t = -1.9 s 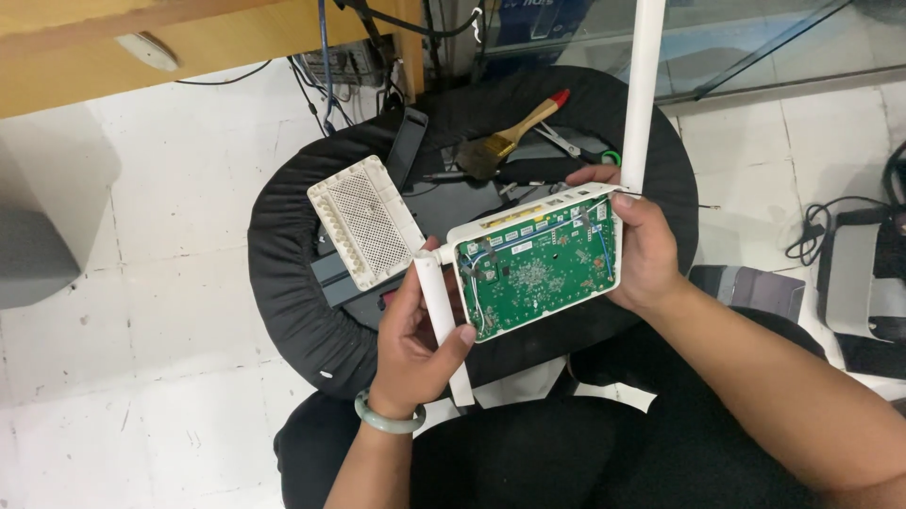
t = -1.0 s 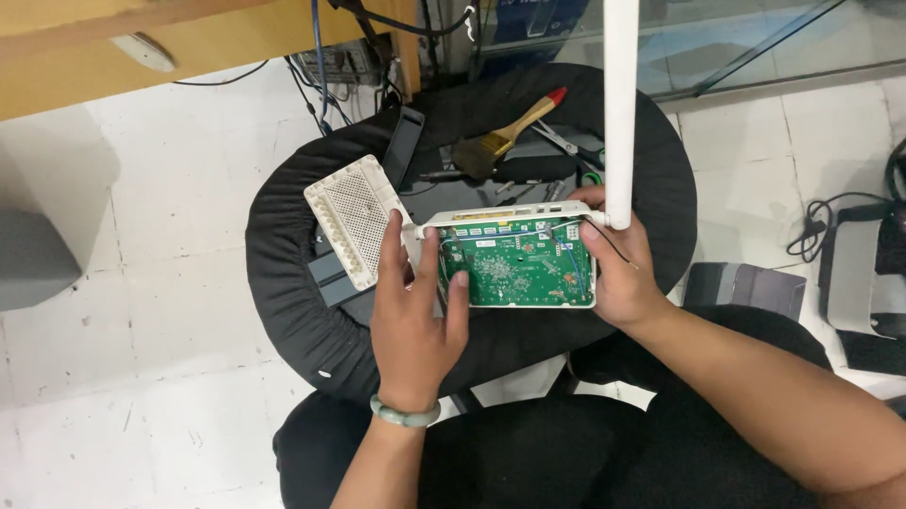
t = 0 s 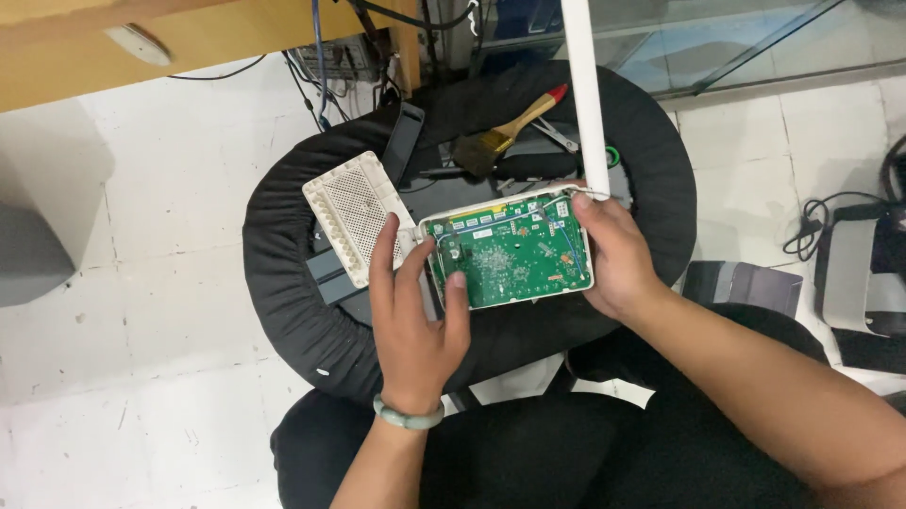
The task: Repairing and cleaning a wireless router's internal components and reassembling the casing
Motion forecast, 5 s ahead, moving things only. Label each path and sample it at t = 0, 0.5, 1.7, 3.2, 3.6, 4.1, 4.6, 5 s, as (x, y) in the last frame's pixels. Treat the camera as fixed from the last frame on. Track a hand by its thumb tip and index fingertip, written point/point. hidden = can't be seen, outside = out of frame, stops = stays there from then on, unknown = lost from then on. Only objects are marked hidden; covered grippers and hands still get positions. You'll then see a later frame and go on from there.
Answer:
white router casing with antennas: (505, 245) (501, 249) (476, 255) (464, 272) (462, 269) (479, 260) (498, 244) (499, 244)
green circuit board: (510, 254) (504, 258) (452, 287) (434, 319) (428, 315) (446, 297) (465, 287) (468, 282)
left hand: (452, 270)/(430, 236) (525, 304)/(460, 232) (483, 300)/(455, 241) (354, 305)/(393, 236) (369, 289)/(381, 246) (371, 285)/(401, 232) (445, 301)/(410, 222) (462, 306)/(388, 221)
right hand: (578, 196)/(560, 198) (566, 227)/(534, 206) (508, 306)/(497, 244) (499, 347)/(483, 279) (480, 343)/(473, 284) (519, 308)/(494, 244) (549, 275)/(512, 219) (555, 276)/(511, 221)

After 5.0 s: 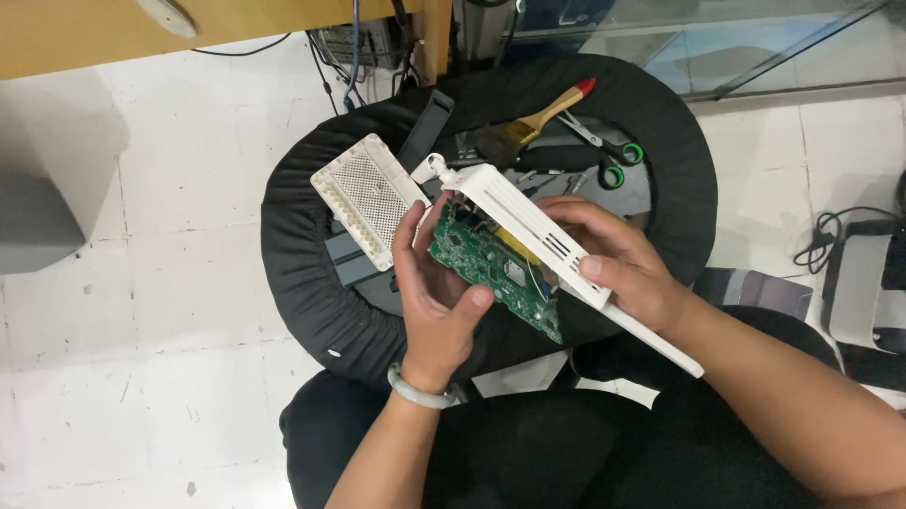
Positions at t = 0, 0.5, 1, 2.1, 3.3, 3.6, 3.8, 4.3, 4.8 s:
white router casing with antennas: (527, 233) (500, 258) (528, 227) (532, 224) (455, 209) (480, 224) (492, 226) (470, 220) (472, 219)
green circuit board: (494, 269) (475, 305) (482, 271) (476, 310) (469, 309) (485, 324) (492, 329) (478, 323) (481, 323)
blue fiber connector plug: hidden hidden hidden (571, 224) (486, 176) (514, 200) (527, 207) (501, 197) (503, 194)
left hand: (489, 292)/(415, 204) (476, 310)/(403, 209) (444, 306)/(409, 215) (398, 259)/(412, 232) (391, 268)/(413, 247) (395, 264)/(420, 244) (398, 263)/(424, 243) (398, 260)/(428, 239) (414, 267)/(464, 236)
right hand: (584, 268)/(539, 211) (539, 336)/(519, 253) (590, 264)/(542, 208) (599, 206)/(544, 189) (594, 249)/(591, 239) (574, 230)/(566, 221) (559, 240)/(549, 247) (577, 234)/(570, 233) (602, 226)/(578, 236)

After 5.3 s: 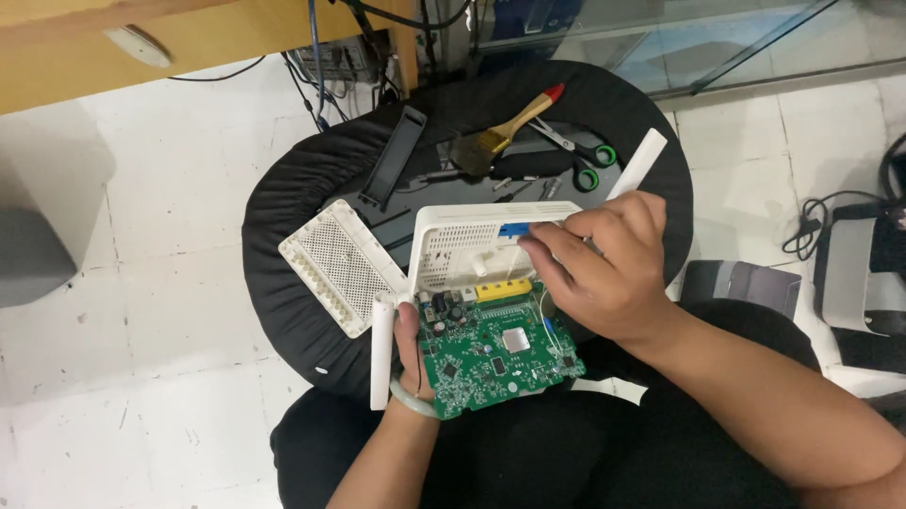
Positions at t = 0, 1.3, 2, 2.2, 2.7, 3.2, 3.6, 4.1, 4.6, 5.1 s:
white router casing with antennas: (493, 252) (484, 253) (490, 254) (492, 255) (495, 259) (495, 261) (494, 261) (487, 263) (480, 253) (463, 258)
green circuit board: (498, 351) (486, 355) (479, 355) (480, 356) (482, 357) (477, 360) (474, 359) (468, 359) (493, 337) (489, 331)
blue fiber connector plug: (527, 229) (529, 234) (535, 240) (537, 240) (540, 244) (542, 247) (541, 248) (535, 252) (515, 231) (492, 229)
left hand: (404, 285)/(460, 251) (404, 275)/(464, 246) (405, 273)/(464, 244) (409, 272)/(466, 244) (413, 272)/(468, 244) (410, 276)/(463, 248) (409, 271)/(461, 244) (406, 271)/(457, 245) (397, 278)/(447, 262) (392, 299)/(384, 213)
right hand: (533, 230)/(535, 226) (541, 235)/(545, 234) (542, 246)/(547, 240) (545, 248)/(550, 242) (546, 249)/(553, 245) (550, 251)/(565, 257) (551, 252)/(562, 259) (545, 258)/(557, 263) (525, 231)/(522, 230) (495, 237)/(502, 224)

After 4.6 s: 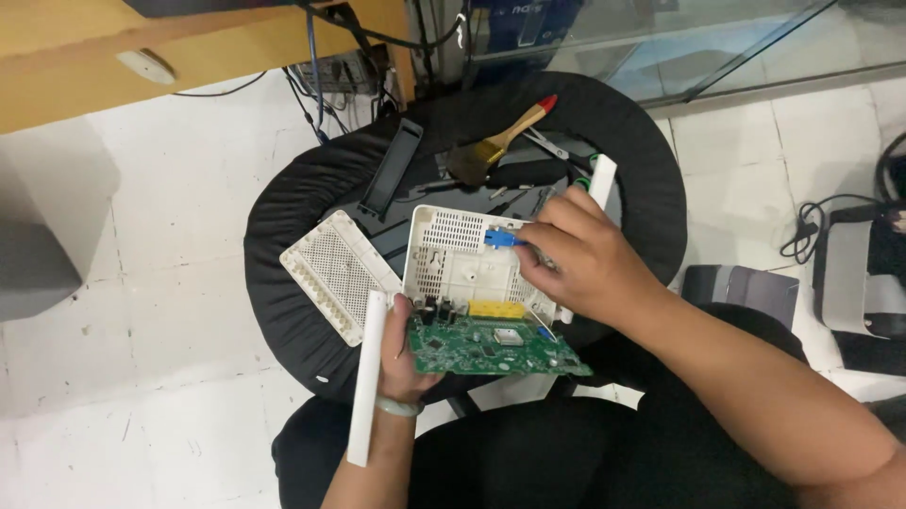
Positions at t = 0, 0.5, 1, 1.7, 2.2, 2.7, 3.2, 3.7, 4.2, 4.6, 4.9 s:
white router casing with antennas: (478, 262) (462, 267) (459, 269) (454, 257) (447, 256) (435, 252) (438, 251) (446, 254) stops
green circuit board: (493, 345) (487, 339) (473, 337) (470, 321) (461, 325) (449, 326) (452, 326) (461, 327) stops
blue fiber connector plug: (512, 240) (490, 238) (496, 243) (507, 234) (515, 244) (564, 200) (570, 228) (563, 266) (557, 291) (556, 285) (561, 260)
left hand: (397, 288)/(447, 271) (392, 308)/(384, 224) (389, 294)/(389, 235) (381, 282)/(381, 231) (368, 291)/(365, 230) (366, 346)/(363, 286) (367, 320)/(362, 261) (368, 287)/(361, 229) stops
right hand: (522, 241)/(519, 239) (493, 246)/(500, 234) (514, 244)/(516, 248) (521, 237)/(525, 250) (520, 246)/(513, 232) (568, 206)/(558, 197) (563, 226)/(553, 214) (559, 279)/(584, 260) (560, 300)/(575, 276) (554, 292)/(562, 273) (549, 270)/(558, 248)

